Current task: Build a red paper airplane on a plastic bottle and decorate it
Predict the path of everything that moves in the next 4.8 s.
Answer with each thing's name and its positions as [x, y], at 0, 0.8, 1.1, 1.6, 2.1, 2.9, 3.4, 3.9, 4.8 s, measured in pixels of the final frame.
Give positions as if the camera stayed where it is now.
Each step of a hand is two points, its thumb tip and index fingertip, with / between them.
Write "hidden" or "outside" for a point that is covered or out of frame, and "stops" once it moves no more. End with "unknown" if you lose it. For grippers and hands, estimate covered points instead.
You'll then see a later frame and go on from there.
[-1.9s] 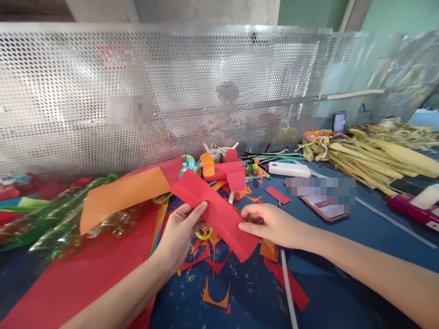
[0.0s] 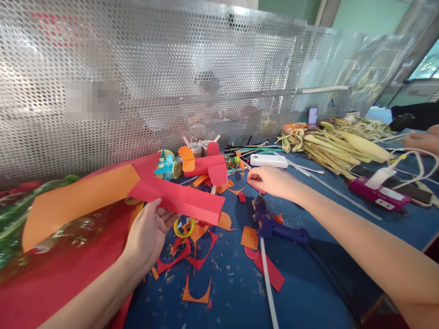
red paper strip: [178, 198] [163, 184] [147, 180] [150, 178] [153, 175] [150, 173] [165, 181] [163, 181] [161, 182]
yellow and red handled scissors: [188, 224] [188, 224] [188, 224] [191, 218] [221, 205] [224, 231] [227, 258] [240, 248] [231, 253]
left hand: [163, 192]/[169, 192] [145, 181]/[150, 180] [134, 177]/[142, 176] unknown
right hand: [251, 182]/[249, 186] [212, 206]/[211, 206] [190, 209]/[192, 200] [201, 210]/[203, 205] [223, 195]/[220, 208] unknown

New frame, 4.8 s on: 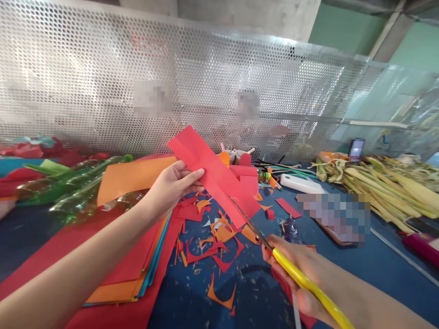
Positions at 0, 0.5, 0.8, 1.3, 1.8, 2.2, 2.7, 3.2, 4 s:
red paper strip: [214, 176] [214, 178] [214, 177] [213, 176] [212, 173] [212, 172] [216, 173] [227, 184] [229, 185]
left hand: [207, 172]/[203, 169] [209, 173]/[202, 170] [209, 173]/[204, 168] [208, 173]/[203, 168] [202, 166]/[201, 174] [198, 162]/[200, 173] [213, 176]/[208, 182] [218, 186]/[217, 180] [221, 190]/[219, 177]

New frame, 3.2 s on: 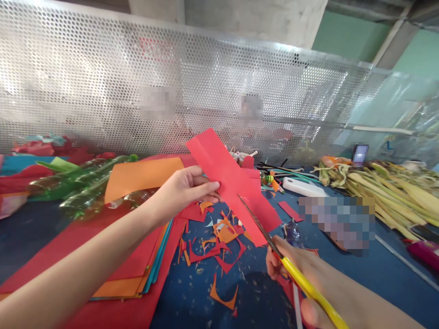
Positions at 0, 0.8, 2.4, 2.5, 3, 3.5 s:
red paper strip: [232, 185] [233, 186] [232, 185] [235, 189] [239, 194] [238, 194]
left hand: [223, 186]/[222, 180] [226, 191]/[223, 178] [228, 195]/[225, 185] [230, 198]/[228, 189] [233, 204]/[231, 195] [236, 206]/[231, 185]

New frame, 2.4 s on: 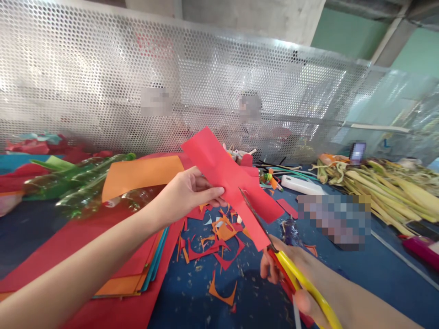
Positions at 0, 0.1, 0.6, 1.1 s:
red paper strip: [230, 183] [234, 186] [238, 191] [236, 191]
left hand: [226, 192]/[223, 183] [228, 195]/[226, 187] [231, 202]/[230, 193] [234, 203]/[229, 183]
right hand: [306, 305]/[264, 271] [305, 307]/[256, 260] [299, 316]/[252, 240] [304, 311]/[258, 259]

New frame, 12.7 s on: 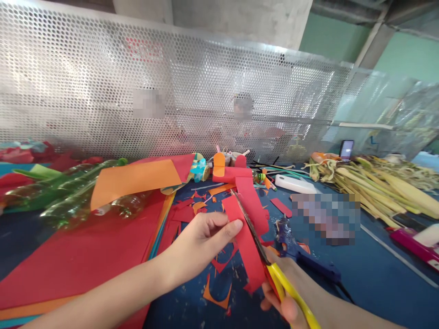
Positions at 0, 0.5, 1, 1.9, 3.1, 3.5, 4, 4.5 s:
red paper strip: [252, 208] [255, 217] [240, 204] [257, 212] [243, 207] [234, 204] [234, 200] [235, 196]
narrow red paper offcut: [246, 247] [249, 252] [230, 211] [198, 252] [197, 246] stops
yellow and red handled scissors: hidden hidden hidden [280, 215] [284, 204] [291, 203] [279, 237] [269, 254]
left hand: [246, 222]/[227, 250] [248, 227]/[234, 255] [223, 196]/[227, 207] [214, 201]/[215, 196] [215, 206]/[214, 205] [206, 192]/[206, 192] unknown

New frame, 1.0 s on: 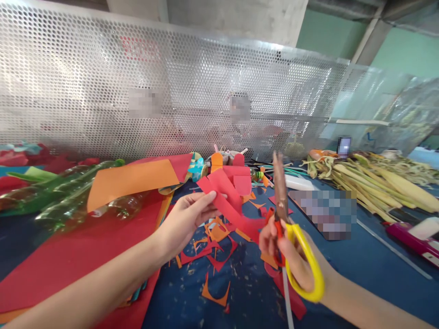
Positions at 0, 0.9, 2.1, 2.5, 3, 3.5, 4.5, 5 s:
red paper strip: [237, 203] [255, 210] [241, 206] [232, 203] [233, 199] [233, 195] [272, 180] [280, 184]
narrow red paper offcut: [226, 210] [196, 251] [195, 245] stops
yellow and red handled scissors: hidden [278, 213] [281, 202] [289, 201] [277, 234] [267, 252] stops
left hand: [220, 195]/[224, 206] [212, 201]/[213, 196] [213, 205]/[212, 204] [204, 191]/[204, 192] unknown

